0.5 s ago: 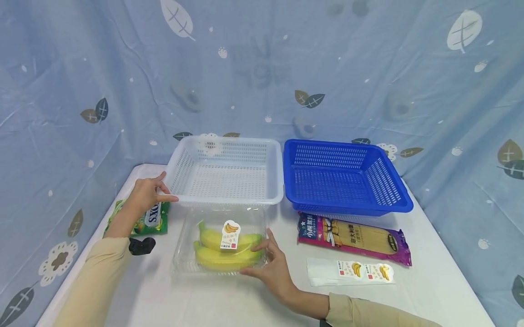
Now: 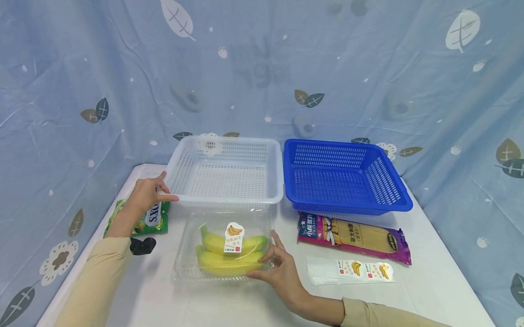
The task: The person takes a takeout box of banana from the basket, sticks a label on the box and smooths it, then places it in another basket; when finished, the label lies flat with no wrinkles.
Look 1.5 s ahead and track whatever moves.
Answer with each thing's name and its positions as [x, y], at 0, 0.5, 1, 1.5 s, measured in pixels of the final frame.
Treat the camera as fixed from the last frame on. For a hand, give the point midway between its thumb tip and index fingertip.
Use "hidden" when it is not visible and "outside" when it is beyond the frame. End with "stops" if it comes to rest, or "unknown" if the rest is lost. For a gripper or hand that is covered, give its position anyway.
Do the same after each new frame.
clear plastic box of bananas with label: [227, 245] [229, 238] [229, 228] [229, 213]
right hand: [254, 270] [261, 262] [263, 250] [262, 234]

